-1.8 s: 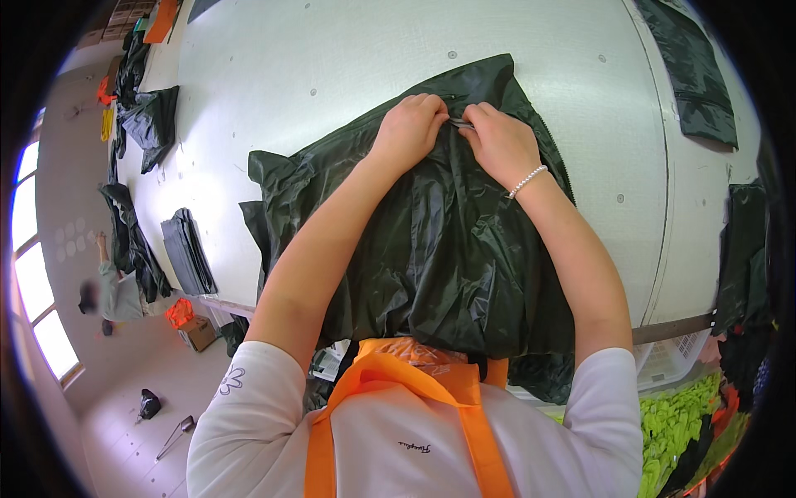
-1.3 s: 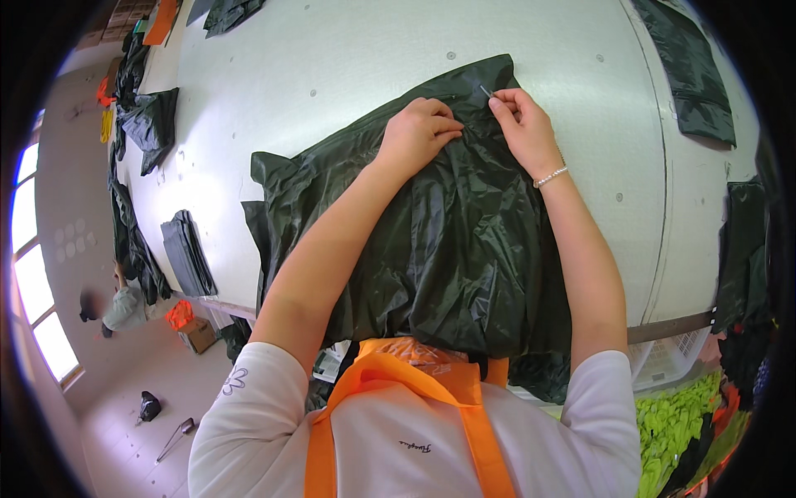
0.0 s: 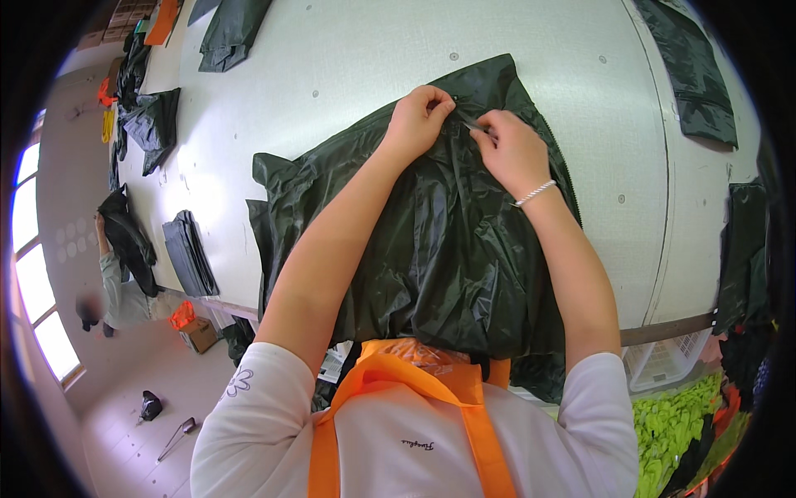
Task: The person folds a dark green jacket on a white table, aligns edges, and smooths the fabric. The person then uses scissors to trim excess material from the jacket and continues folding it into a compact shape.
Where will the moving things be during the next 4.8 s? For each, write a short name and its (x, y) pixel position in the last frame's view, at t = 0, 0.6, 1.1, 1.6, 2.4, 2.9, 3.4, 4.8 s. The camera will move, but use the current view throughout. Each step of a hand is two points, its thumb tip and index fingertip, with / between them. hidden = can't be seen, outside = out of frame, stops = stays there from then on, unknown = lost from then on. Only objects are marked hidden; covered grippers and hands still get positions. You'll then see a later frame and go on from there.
dark green jacket: (433, 237) (426, 229) (418, 223) (454, 245) (444, 251) (446, 255) (434, 252) outside
small thread scissors: (480, 131) (638, 146) (522, 90) (585, 131) (585, 132) (563, 138) (664, 161) (675, 188)
left hand: (449, 103)/(446, 102) (321, 346)/(317, 334) (389, 242)/(377, 219) (531, 115)/(523, 121) (513, 102)/(512, 112) (524, 110)/(514, 120) (394, 173)/(383, 148) outside/(399, 497)
right hand: (483, 128)/(490, 124) (624, 142)/(631, 140) (513, 99)/(525, 93) (552, 135)/(557, 115) (579, 131)/(581, 118) (560, 142)/(568, 124) (662, 160)/(669, 157) (596, 492)/(598, 483)

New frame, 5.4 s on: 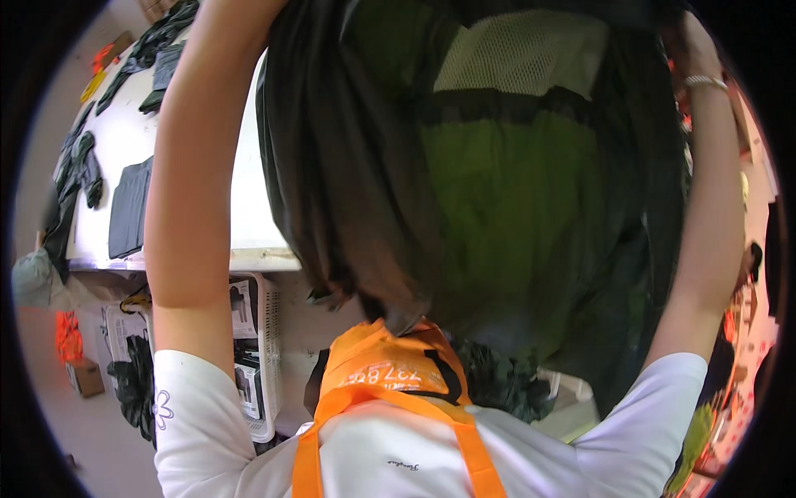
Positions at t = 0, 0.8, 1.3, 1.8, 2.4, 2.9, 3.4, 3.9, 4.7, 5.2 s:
dark green jacket: (485, 174) (393, 151) (402, 159) (407, 164) (422, 163) (459, 145) (440, 150) (462, 147) (468, 136) (466, 138)
small thread scissors: (575, 171) (575, 171) (575, 171) (575, 171) (586, 171) (580, 183) (568, 173) (557, 178) (566, 176) (573, 168)
left hand: outside (358, 183)/(347, 155) (397, 204)/(415, 173) (449, 207)/(437, 195) (440, 204)/(429, 195) (534, 193)/(527, 178) (470, 180)/(484, 174) (492, 178)/(492, 154) (534, 176)/(528, 184) (537, 184)/(529, 180)

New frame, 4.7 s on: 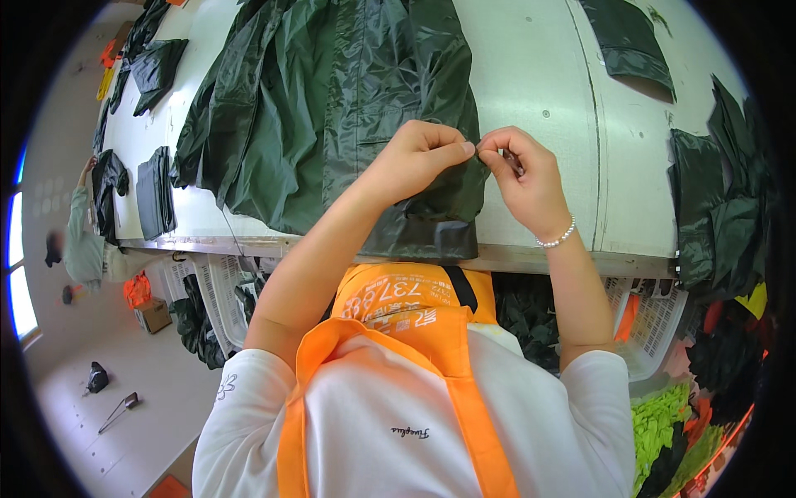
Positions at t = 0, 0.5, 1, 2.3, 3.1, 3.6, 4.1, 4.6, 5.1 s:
dark green jacket: (336, 112) (336, 114) (338, 115) (338, 114) (335, 122) (340, 120) (337, 124) (326, 128) (322, 127)
small thread scissors: (512, 161) (530, 145) (508, 157) (517, 168) (596, 145) (617, 199) (572, 235) (553, 214) (568, 229)
left hand: (467, 151)/(463, 162) (474, 164)/(467, 153) (479, 164)/(472, 153) (476, 167)/(476, 151) (507, 187)/(498, 172) (435, 148)/(425, 149) (468, 171)/(470, 171) (492, 200)/(494, 198) (280, 169)/(266, 160)
right hand: (485, 158)/(489, 153) (503, 140)/(507, 138) (496, 165)/(509, 154) (484, 186)/(497, 160) (555, 126)/(566, 127) (575, 180)/(594, 198) (551, 207)/(568, 220) (524, 211)/(543, 163) (589, 222)/(603, 196)

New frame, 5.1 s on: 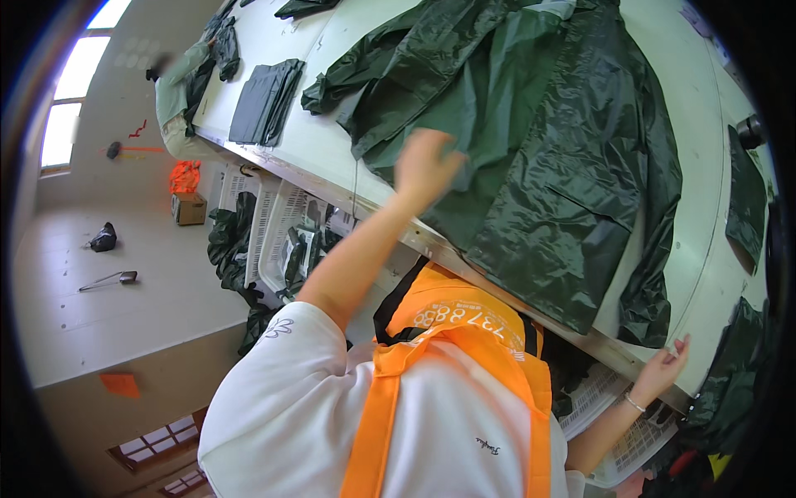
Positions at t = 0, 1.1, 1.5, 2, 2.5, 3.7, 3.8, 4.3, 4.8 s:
dark green jacket: (522, 149) (470, 129) (493, 125) (445, 120) (420, 105) (430, 116) stops
small thread scissors: (673, 352) (429, 173) (505, 218) (370, 134) (358, 119) (374, 120) (371, 119) (356, 119) (346, 121)
left hand: (461, 160)/(449, 143) (349, 143)/(360, 130) (328, 112)/(311, 100) (340, 143)/(337, 131) (338, 122)/(346, 123) (349, 120)/(350, 112) (348, 124)/(349, 116) (345, 110)/(349, 111) (345, 111)/(348, 113)
right hand: (667, 346)/(685, 332) (412, 165)/(423, 169) (485, 202)/(506, 204) (356, 137)/(366, 128) (349, 125)/(349, 116) (364, 122)/(369, 121) (359, 117)/(368, 120) (350, 123)/(362, 118) (342, 124)/(350, 121)

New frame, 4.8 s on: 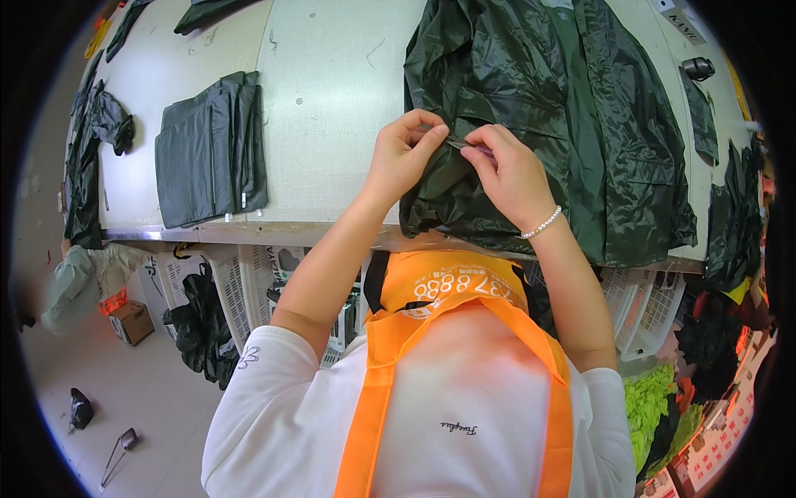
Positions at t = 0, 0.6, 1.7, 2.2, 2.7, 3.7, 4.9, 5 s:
dark green jacket: (553, 131) (554, 128) (566, 127) stops
small thread scissors: (470, 147) (491, 166) hidden (513, 176) (516, 158) (504, 162) (578, 185) (573, 191)
left hand: (441, 129)/(440, 131) (376, 110)/(381, 113) (463, 145)/(464, 160) (472, 153)/(467, 164) (471, 153)/(475, 135) (471, 146)/(475, 124) (441, 169)/(424, 157) (446, 187)/(441, 173)
right hand: (468, 152)/(475, 146) (465, 171)/(470, 163) (516, 157)/(513, 154) (490, 172)/(495, 169) (496, 151)/(506, 142) (498, 169)/(507, 161) (555, 186)/(568, 170) (550, 196)/(561, 180)

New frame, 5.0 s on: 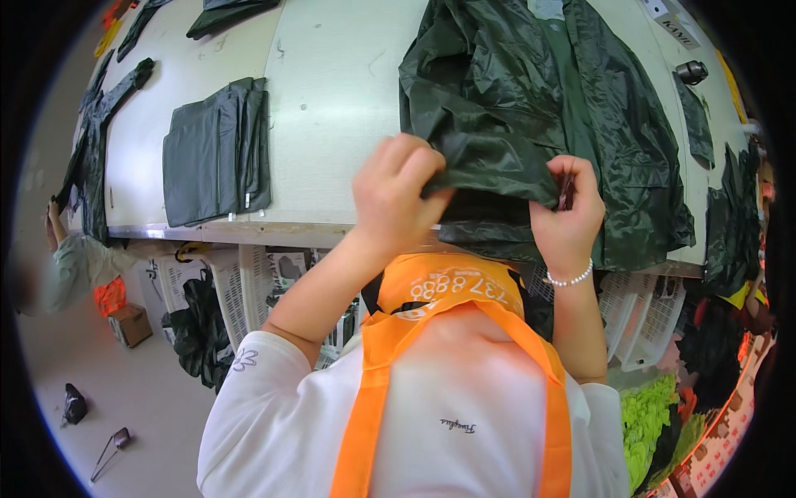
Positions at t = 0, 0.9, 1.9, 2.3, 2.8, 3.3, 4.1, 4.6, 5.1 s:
dark green jacket: (553, 124) (549, 144) (554, 157) (560, 169) (573, 167) (589, 178) (578, 172) (576, 175) (570, 172)
small thread scissors: (565, 189) (498, 219) (680, 218) (700, 219) stops
left hand: (440, 183)/(435, 167) (445, 211)/(432, 210) (502, 252)/(495, 253) (523, 226)/(513, 228) (504, 189)/(498, 176) (577, 215)/(578, 215) (583, 211)/(565, 215) (581, 216)/(564, 227) (576, 217)/(565, 220)
right hand: (541, 191)/(550, 173) (484, 231)/(493, 209) (687, 210)/(691, 210) (691, 206)/(690, 198) (632, 217)/(631, 211) (611, 240)/(605, 225) (581, 228)/(585, 227) (588, 233)/(582, 239) (578, 257)/(576, 263)

